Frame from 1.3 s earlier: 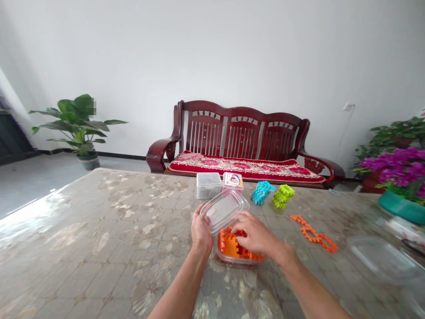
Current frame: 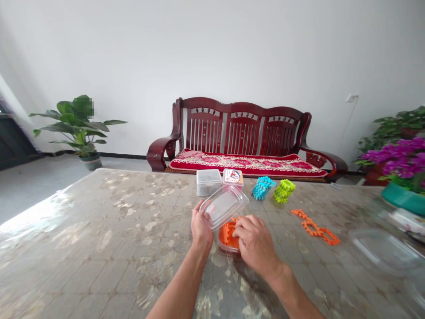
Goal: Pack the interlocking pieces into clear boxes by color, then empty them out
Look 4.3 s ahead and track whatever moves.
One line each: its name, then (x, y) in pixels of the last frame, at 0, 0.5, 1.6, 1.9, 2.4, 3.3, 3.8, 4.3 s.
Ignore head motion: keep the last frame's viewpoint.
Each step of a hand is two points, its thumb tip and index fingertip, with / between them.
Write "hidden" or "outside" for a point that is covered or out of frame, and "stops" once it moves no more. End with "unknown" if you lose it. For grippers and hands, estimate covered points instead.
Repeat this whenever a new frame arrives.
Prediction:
right hand: (241, 233)/(234, 240) (239, 230)/(227, 231) (240, 226)/(235, 225) (241, 221)/(237, 221) (236, 227)/(230, 227) (234, 230)/(230, 230) (232, 231)/(230, 230) (249, 220)/(243, 217)

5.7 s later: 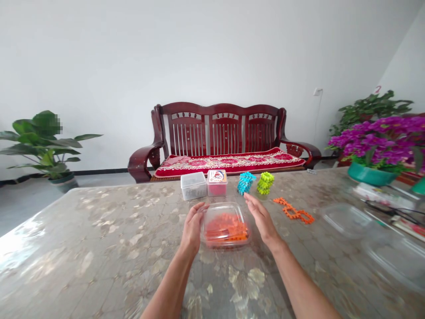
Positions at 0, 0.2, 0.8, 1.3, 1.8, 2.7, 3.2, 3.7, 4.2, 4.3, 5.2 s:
clear plastic lid: (225, 221) (224, 224) (224, 226) (224, 227) (230, 227) (230, 228) (237, 214) (232, 209) (231, 209) (232, 208) (231, 205)
clear plastic box: (226, 235) (226, 235) (226, 235) (226, 235) (226, 235) (228, 234) (235, 221) (230, 215) (230, 214) (230, 213) (232, 211)
bunch of orange interlocking pieces: (226, 230) (226, 230) (226, 230) (226, 230) (226, 230) (233, 232) (241, 220) (235, 215) (231, 211) (232, 211) (235, 208)
left hand: (204, 212)/(204, 204) (209, 214)/(209, 207) (215, 221)/(219, 220) (216, 218)/(218, 209) (231, 231)/(232, 216) (216, 218)/(213, 223) (219, 217)/(218, 217) unknown
right hand: (249, 203)/(243, 195) (234, 217)/(231, 202) (231, 223)/(228, 207) (232, 224)/(229, 210) (239, 216)/(230, 207) (251, 212)/(244, 208) (267, 205)/(253, 201) (266, 206)/(253, 201) (259, 208)/(251, 205) (258, 209)/(250, 205) (255, 199)/(248, 200)

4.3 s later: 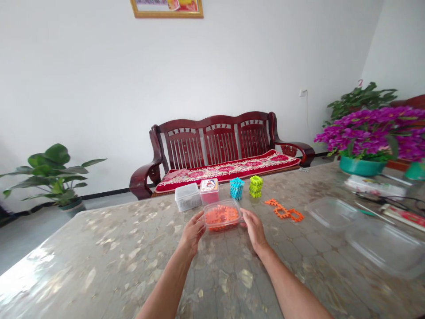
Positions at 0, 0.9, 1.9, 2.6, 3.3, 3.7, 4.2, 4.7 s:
clear plastic lid: (222, 214) (223, 211) (223, 213) (220, 213) (223, 217) (219, 213) (228, 215) (239, 214)
clear plastic box: (222, 220) (224, 217) (224, 217) (221, 218) (223, 222) (220, 217) (229, 219) (240, 218)
bunch of orange interlocking pieces: (222, 217) (228, 214) (228, 214) (220, 217) (223, 219) (220, 214) (229, 217) (240, 216)
left hand: (206, 219)/(204, 213) (236, 216)/(228, 201) (238, 218)/(231, 203) (204, 209)/(205, 208) (211, 218)/(208, 219) (210, 221)/(207, 220) (217, 222)/(214, 219) (230, 220)/(226, 218)
right hand: (245, 213)/(240, 210) (244, 203)/(239, 205) (230, 198)/(232, 205) (238, 205)/(234, 209) (251, 208)/(245, 209) (253, 214)/(249, 213) (260, 217)/(255, 212) (268, 215)/(266, 205)

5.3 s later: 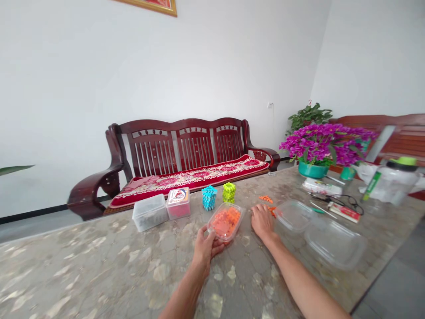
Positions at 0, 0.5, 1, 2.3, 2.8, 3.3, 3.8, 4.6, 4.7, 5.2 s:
clear plastic lid: (225, 221) (244, 207) (257, 199) stops
clear plastic box: (225, 225) (244, 211) (257, 203) stops
bunch of orange interlocking pieces: (225, 222) (244, 209) (257, 201) stops
clear plastic box: (294, 218) (294, 218) (295, 215) (225, 253) (190, 272) (191, 269) (188, 270) (186, 263) (185, 265) (185, 255)
clear plastic lid: (296, 214) (296, 214) (295, 210) (225, 245) (192, 264) (193, 264) (190, 265) (191, 257) (190, 259) (222, 220)
left hand: (216, 229)/(211, 227) (241, 215)/(235, 211) (226, 234)/(225, 228) (209, 248)/(211, 254) (177, 255)/(184, 248) (178, 255)/(183, 245) (179, 250)/(186, 246) (168, 251)/(174, 250) (171, 251)/(176, 251) (162, 252)/(162, 241)
right hand: (255, 213)/(251, 210) (267, 218)/(259, 210) (282, 219)/(276, 214) (241, 228)/(241, 233) (209, 242)/(212, 240) (213, 243)/(215, 241) (209, 242)/(214, 242) (208, 234)/(212, 238) (205, 237)/(209, 239) (237, 216)/(239, 219)

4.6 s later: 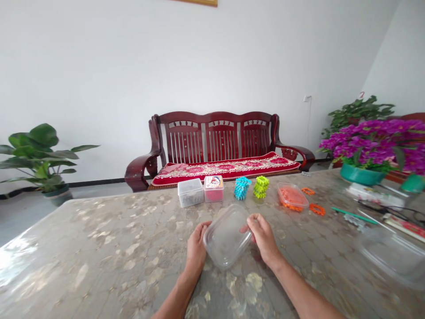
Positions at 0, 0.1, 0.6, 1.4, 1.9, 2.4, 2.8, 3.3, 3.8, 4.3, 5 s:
clear plastic box: (227, 239) (225, 241) (224, 233) (226, 229) (217, 225) stops
clear plastic lid: (228, 236) (229, 237) (254, 210) (265, 219) (259, 218) stops
bunch of light blue interlocking pieces: (243, 181) (243, 181) (243, 181) (243, 181) (243, 181) (243, 181) (242, 180) (239, 181) (230, 196) (203, 205) (203, 205)
left hand: (210, 225)/(213, 226) (212, 227)/(214, 228) (206, 225)/(203, 217) (210, 231)/(201, 217) (200, 221)/(195, 211) (195, 217)/(191, 209) stops
right hand: (249, 218)/(250, 223) (246, 220)/(247, 223) (274, 207)/(275, 211) (277, 213)/(276, 209) (239, 223)/(236, 215) (250, 185)/(251, 179) (248, 183)/(248, 179) (247, 182)/(247, 181) (246, 200)/(245, 197) (246, 193)/(247, 187) (239, 188)/(242, 181)

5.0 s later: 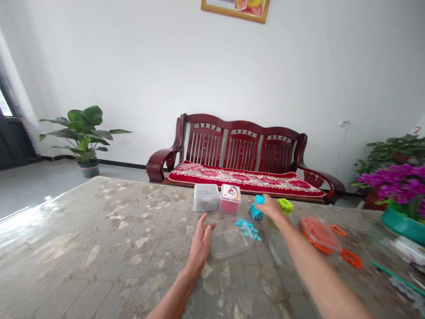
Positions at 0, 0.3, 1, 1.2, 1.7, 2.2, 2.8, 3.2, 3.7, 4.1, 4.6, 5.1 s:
clear plastic box: (230, 239) (230, 239) (230, 239) (230, 239) (230, 239) (230, 239) (230, 239) (230, 239) (227, 237) (220, 236) (225, 241) (225, 241)
bunch of light blue interlocking pieces: (248, 229) (248, 229) (248, 229) (248, 229) (248, 229) (248, 229) (248, 229) (246, 230) (244, 231) (244, 226) (245, 223) (231, 241)
stack of blue gear pieces: (260, 201) (258, 199) (223, 238) (227, 235) (230, 241) (227, 242) (225, 242) (228, 243) (227, 241) (217, 239) (222, 245) (222, 245)
left hand: (210, 226)/(207, 215) (209, 226)/(206, 215) (208, 226)/(205, 215) (208, 227)/(206, 215) (212, 228)/(208, 215) (212, 229)/(208, 215) (212, 229)/(209, 215) (212, 229)/(208, 215) (208, 229)/(203, 213) (199, 223)/(197, 211) (206, 224)/(206, 213) (206, 223)/(205, 213)
right hand: (257, 206)/(261, 199) (253, 205)/(254, 195) (222, 247)/(216, 227) (227, 244)/(221, 225) (237, 236)/(230, 229) (239, 241)/(231, 236) (229, 247)/(222, 231) (237, 239)/(227, 225) (245, 222)/(238, 219) (246, 223)/(243, 214) (246, 221)/(246, 210) (239, 241)/(233, 228)

